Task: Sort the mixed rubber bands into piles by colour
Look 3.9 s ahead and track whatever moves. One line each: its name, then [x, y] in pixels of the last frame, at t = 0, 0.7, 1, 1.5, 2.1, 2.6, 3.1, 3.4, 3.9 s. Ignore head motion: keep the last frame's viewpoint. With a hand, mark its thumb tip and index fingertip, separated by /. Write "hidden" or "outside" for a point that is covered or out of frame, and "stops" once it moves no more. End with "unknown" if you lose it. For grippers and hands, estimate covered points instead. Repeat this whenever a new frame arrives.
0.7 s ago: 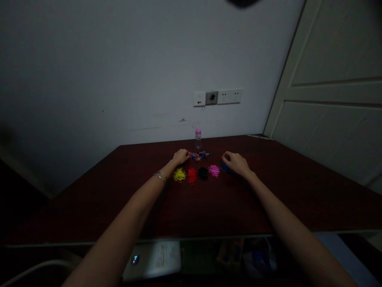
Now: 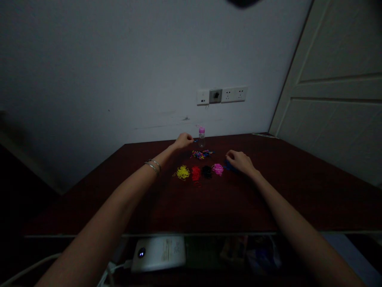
blue rubber band: [196, 143] [206, 146] [223, 158] [229, 164] hidden hidden hidden hidden hidden
left hand: [192, 141]/[193, 144] [203, 147]/[203, 149] [218, 157]/[220, 159] [226, 165]/[228, 165] [189, 151]/[190, 152] [178, 154]/[179, 155] stops
right hand: [227, 157]/[227, 157] [231, 154]/[231, 154] [234, 152]/[234, 152] [236, 152]/[236, 152] [234, 153]/[234, 154] [232, 155]/[232, 155] [225, 153]/[223, 151] [220, 151]/[215, 148] [215, 152]/[211, 149]

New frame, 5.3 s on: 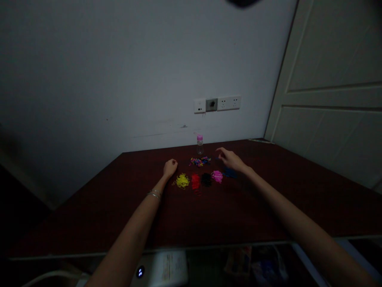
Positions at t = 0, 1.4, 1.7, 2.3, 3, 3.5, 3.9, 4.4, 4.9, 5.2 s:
pink rubber band: hidden hidden hidden hidden [194, 160] [214, 171] [220, 175] hidden hidden hidden
left hand: [176, 163]/[177, 163] [178, 164]/[178, 165] [183, 165]/[182, 165] [189, 165]/[189, 165] [192, 160]/[193, 161] [212, 171]/[212, 173] [218, 181]/[220, 182] [191, 161]/[193, 161] [175, 163]/[176, 162] [176, 163]/[177, 163]
right hand: [221, 158]/[216, 152] [241, 164]/[237, 162] [240, 164]/[237, 163] [240, 164]/[237, 163] [240, 164]/[236, 163] [239, 164]/[236, 163] [239, 164]/[236, 163] [239, 164]/[236, 164] [239, 164]/[236, 164] [231, 161]/[228, 162]

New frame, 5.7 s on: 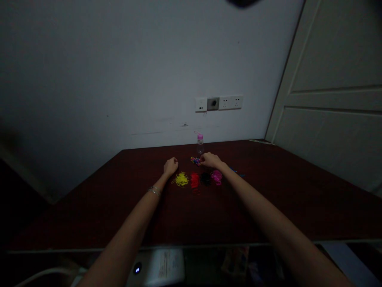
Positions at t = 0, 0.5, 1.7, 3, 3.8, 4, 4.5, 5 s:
pink rubber band: hidden [199, 164] [217, 170] hidden hidden hidden hidden hidden
yellow rubber band: hidden hidden hidden hidden [192, 159] [189, 156] [183, 165] [182, 174]
left hand: [176, 162]/[177, 162] [176, 163]/[177, 163] [176, 163]/[178, 163] [193, 163]/[191, 163] [190, 160]/[190, 161] [185, 156]/[186, 157] [180, 164]/[180, 165] [179, 176]/[180, 176]
right hand: [201, 164]/[202, 163] [200, 165]/[201, 164] [222, 171]/[218, 172] [245, 164]/[241, 164] stops

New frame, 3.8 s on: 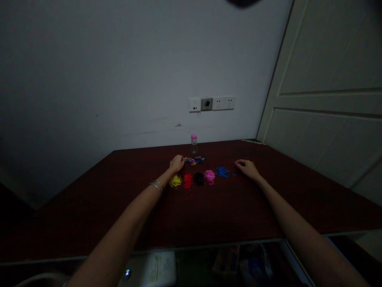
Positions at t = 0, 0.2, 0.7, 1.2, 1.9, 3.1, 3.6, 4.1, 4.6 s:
yellow rubber band: [186, 159] [183, 157] [176, 165] [175, 175] hidden hidden hidden hidden hidden
black rubber band: hidden hidden hidden hidden hidden [203, 161] [202, 159] [202, 158] [197, 177]
left hand: [184, 160]/[184, 161] [179, 157]/[180, 158] [173, 165]/[174, 166] [172, 177]/[173, 176] [165, 164]/[165, 165] stops
right hand: [237, 164]/[234, 164] [236, 164]/[234, 164] [236, 165]/[234, 165] [236, 165]/[234, 165] [236, 165]/[234, 165] [206, 164]/[203, 162] [205, 161]/[203, 160] [206, 159]/[203, 157] [205, 182]/[199, 179]

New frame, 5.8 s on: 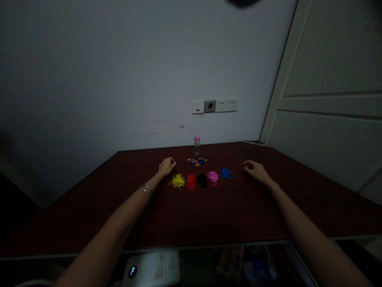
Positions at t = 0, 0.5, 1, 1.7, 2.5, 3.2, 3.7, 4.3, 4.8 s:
pink rubber band: hidden hidden [189, 160] [190, 159] [206, 166] [211, 171] hidden hidden hidden
left hand: [176, 163]/[174, 163] [189, 164]/[187, 164] [189, 161]/[187, 162] [188, 161]/[187, 162] [203, 167]/[203, 168] [210, 171]/[210, 172] [198, 161]/[196, 163] [174, 159]/[174, 162] [176, 160]/[175, 163]
right hand: [245, 169]/[243, 166] [245, 171]/[242, 169] [245, 171]/[242, 170] [245, 171]/[242, 170] [244, 171]/[242, 169] [244, 171]/[241, 170] [244, 171]/[241, 170] [244, 171]/[241, 170] [235, 164]/[231, 164]

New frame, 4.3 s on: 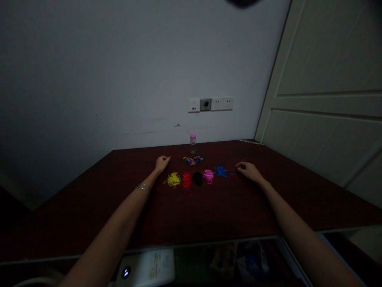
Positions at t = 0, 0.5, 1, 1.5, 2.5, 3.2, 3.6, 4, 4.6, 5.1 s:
blue rubber band: hidden hidden [201, 160] [200, 162] [204, 158] [219, 167] hidden hidden hidden hidden
left hand: [170, 157]/[169, 161] [171, 158]/[170, 161] [172, 159]/[171, 162] [171, 159]/[171, 162] [171, 159]/[170, 162] [171, 159]/[170, 161] [171, 160]/[170, 162] [173, 160]/[172, 161] [181, 160]/[181, 159] [183, 158]/[182, 158]
right hand: [239, 169]/[236, 168] [230, 163]/[226, 162] [203, 162]/[201, 161] [202, 164]/[200, 160] [208, 159]/[204, 154] [222, 166]/[218, 161] [225, 169]/[220, 164] [230, 165]/[227, 162] stops

